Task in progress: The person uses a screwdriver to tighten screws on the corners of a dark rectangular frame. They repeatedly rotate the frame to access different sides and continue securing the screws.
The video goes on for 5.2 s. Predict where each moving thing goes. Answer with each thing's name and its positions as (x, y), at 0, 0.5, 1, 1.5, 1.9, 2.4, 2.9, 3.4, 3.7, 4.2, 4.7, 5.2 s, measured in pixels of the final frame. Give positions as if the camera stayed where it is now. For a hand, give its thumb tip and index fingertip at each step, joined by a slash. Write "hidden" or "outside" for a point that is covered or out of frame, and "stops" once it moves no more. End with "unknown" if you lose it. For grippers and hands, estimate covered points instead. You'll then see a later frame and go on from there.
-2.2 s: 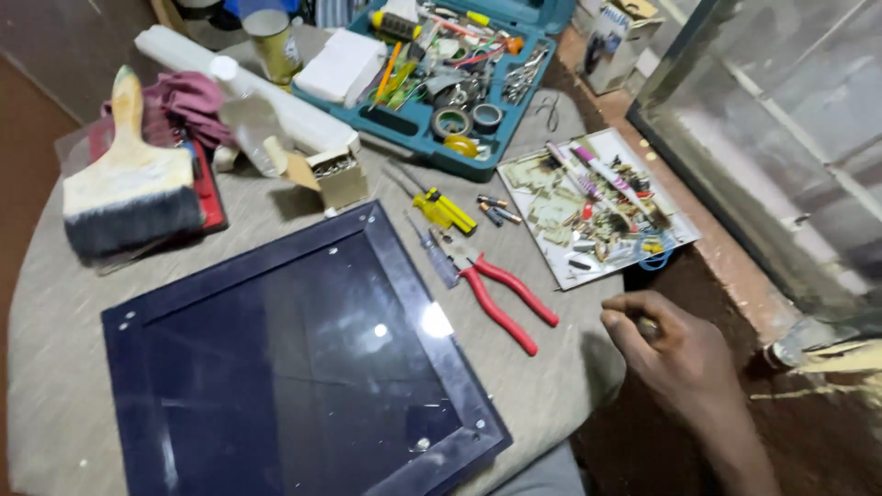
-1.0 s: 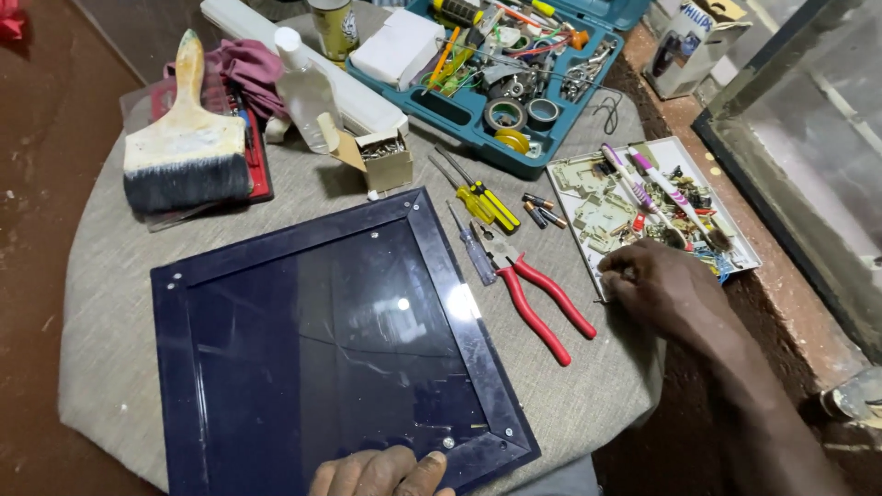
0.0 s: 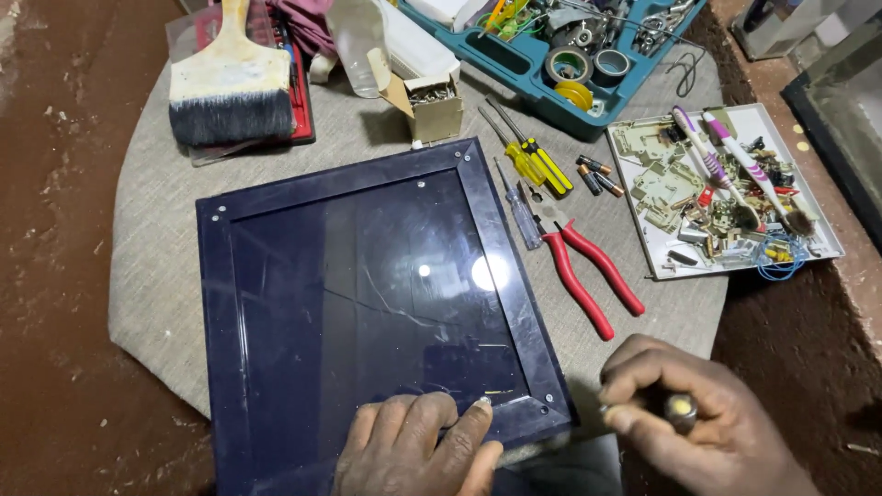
dark rectangular frame with glass panel: (375, 311) (372, 314) (370, 317) (369, 321) (366, 318) (367, 322) (364, 326) (361, 327) stops
clear-handled screwdriver: (678, 408) (613, 417) (612, 415) (616, 412) (603, 404) (805, 392) (687, 450) (661, 475) (662, 471) (632, 418) (648, 406) (641, 408)
small silver screw: (604, 409) (570, 414) (540, 418) (539, 418) (538, 418) (537, 418) (537, 418) (533, 421) (534, 421) (540, 410) (544, 409) (538, 417)
left hand: (490, 432)/(484, 404) (488, 430)/(480, 404) (489, 432)/(480, 408) (490, 432)/(479, 408) (485, 427)/(477, 408) (493, 437)/(477, 411) (511, 450)/(507, 418) stops
right hand: (615, 419)/(609, 415) (554, 422)/(545, 413) (553, 419)/(553, 419) (555, 413)/(559, 415) (551, 412)/(561, 415) (749, 369)/(718, 347) outside/(836, 423) outside/(766, 457) outside/(761, 453) (664, 444)/(688, 340) (658, 428)/(682, 322) (633, 394)/(693, 330)

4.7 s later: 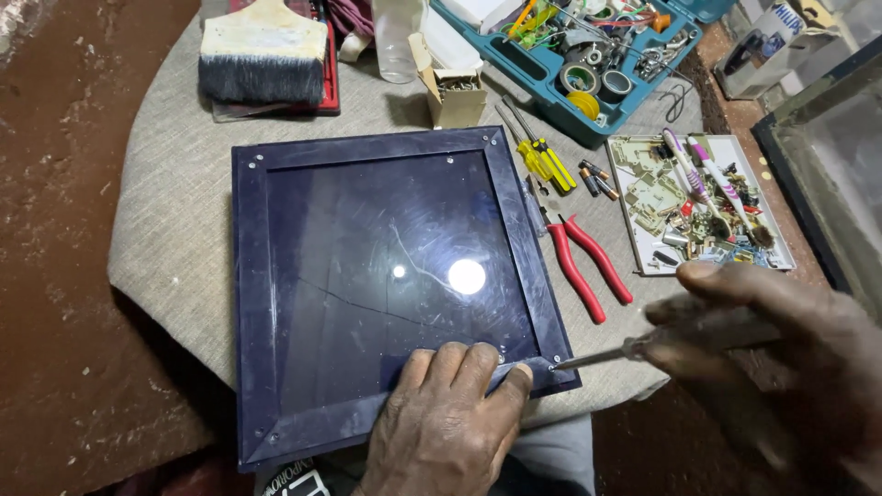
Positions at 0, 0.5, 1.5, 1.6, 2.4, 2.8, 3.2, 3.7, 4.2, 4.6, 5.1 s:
clear-handled screwdriver: (661, 344) (661, 339) (657, 352) (663, 369) (701, 349) (689, 358) (683, 332) (659, 340) (655, 327) (647, 322) outside
left hand: (528, 390)/(525, 360) (526, 391)/(527, 359) (530, 391)/(525, 363) (535, 391)/(530, 359) (533, 383)/(536, 359) (533, 388)/(537, 360) (531, 395)/(541, 359) (538, 386)/(542, 352) (529, 383)/(536, 356) (534, 389)/(542, 353) (523, 385)/(545, 350)
right hand: (669, 363)/(696, 273) (654, 329)/(711, 272) (639, 382)/(690, 290) (676, 368)/(712, 287) (779, 364)/(784, 288) (813, 322)/(750, 290) (700, 331)/(724, 285) (653, 317)/(715, 236) (670, 289)/(714, 250) (658, 325)/(697, 268) outside

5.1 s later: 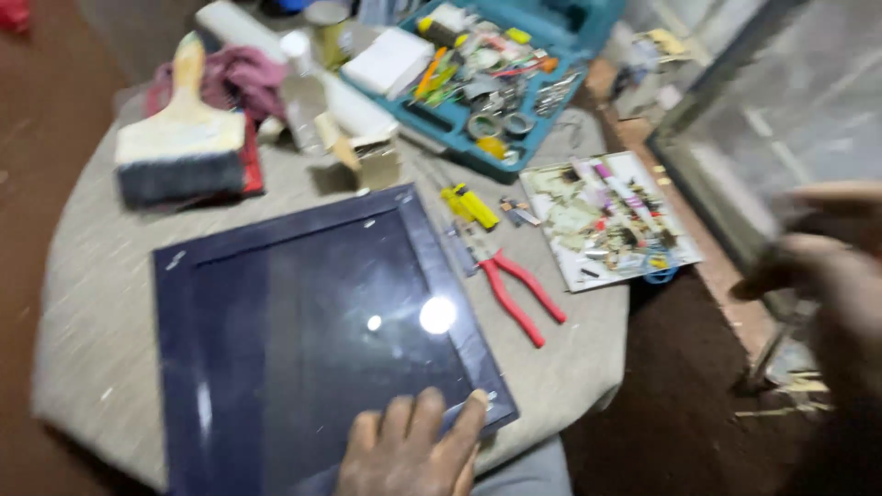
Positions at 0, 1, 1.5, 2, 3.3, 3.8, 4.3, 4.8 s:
dark rectangular frame with glass panel: (324, 344) (339, 331) (297, 348) (234, 381) (223, 386) (222, 391) (197, 406) (199, 407)
left hand: (468, 433)/(479, 396) (285, 481)/(292, 441) outside outside outside outside outside outside
right hand: (761, 277)/(771, 219) (577, 272)/(573, 262) unknown

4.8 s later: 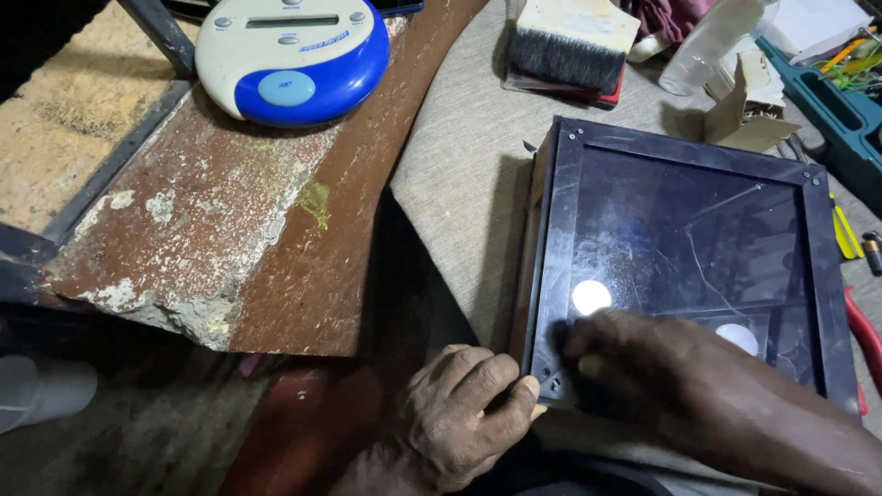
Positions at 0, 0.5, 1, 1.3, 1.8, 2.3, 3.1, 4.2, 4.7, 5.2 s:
clear-handled screwdriver: hidden hidden hidden (749, 391) (706, 403) (692, 402) (607, 399) (644, 369) (626, 381) (600, 389)
small silver screw: (554, 384) (554, 384) (566, 394) (578, 404) (618, 437) (596, 430) (595, 424) (580, 419) (572, 415) (557, 397)
left hand: (545, 401)/(529, 387) (553, 385)/(523, 400) (546, 381)/(525, 400) (543, 389)/(522, 398) (540, 384)/(517, 401) (541, 384)/(521, 398) (543, 392)/(522, 391) (539, 392)/(517, 393) (538, 400)/(523, 395) (538, 399)/(525, 397)
right hand: (586, 371)/(573, 373) (585, 382)/(577, 375) (705, 339)/(671, 325) (758, 345)/(723, 326) (829, 420)/(803, 368) (788, 424)/(772, 374) (605, 390)/(630, 334) (639, 391)/(664, 246) (620, 415)/(622, 338) (630, 299)/(619, 289)

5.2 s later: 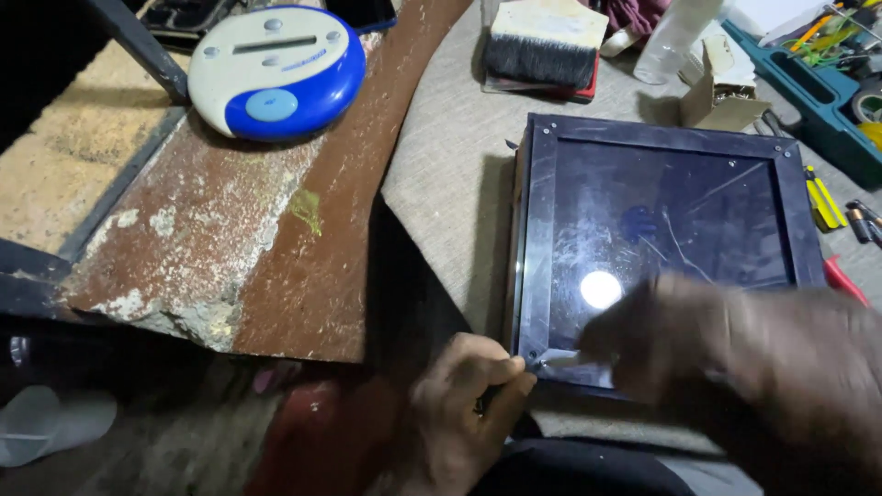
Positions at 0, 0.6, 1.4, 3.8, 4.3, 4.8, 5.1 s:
dark rectangular frame with glass panel: (668, 256) (668, 257) (660, 255) (588, 260) (626, 253) (695, 239) (681, 244)
clear-handled screwdriver: (586, 358) (596, 354) (593, 350) hidden hidden hidden (752, 304)
small silver screw: (539, 362) (537, 360) (532, 361) hidden hidden (555, 351) hidden
right hand: (607, 270)/(596, 262) (611, 372)/(612, 350) (593, 361)/(593, 288) outside outside unknown

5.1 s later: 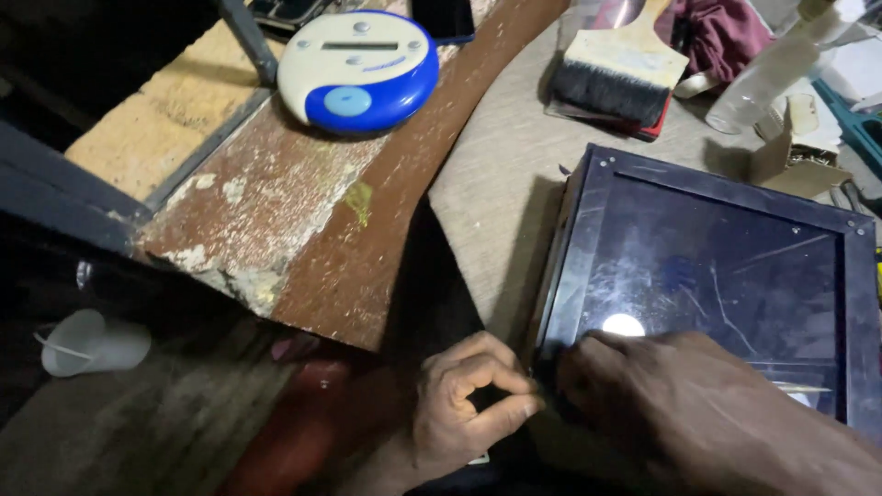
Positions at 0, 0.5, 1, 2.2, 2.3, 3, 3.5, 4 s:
dark rectangular frame with glass panel: (719, 311) (699, 311) stops
clear-handled screwdriver: (786, 389) (748, 389) (750, 386) hidden hidden (585, 362) hidden hidden
right hand: (593, 428)/(599, 411) (553, 411)/(570, 397) (559, 393)/(569, 391) (563, 393)/(557, 397) (561, 395)/(559, 398) (570, 386)/(561, 392) (566, 391)/(568, 396) (551, 383)/(567, 383)

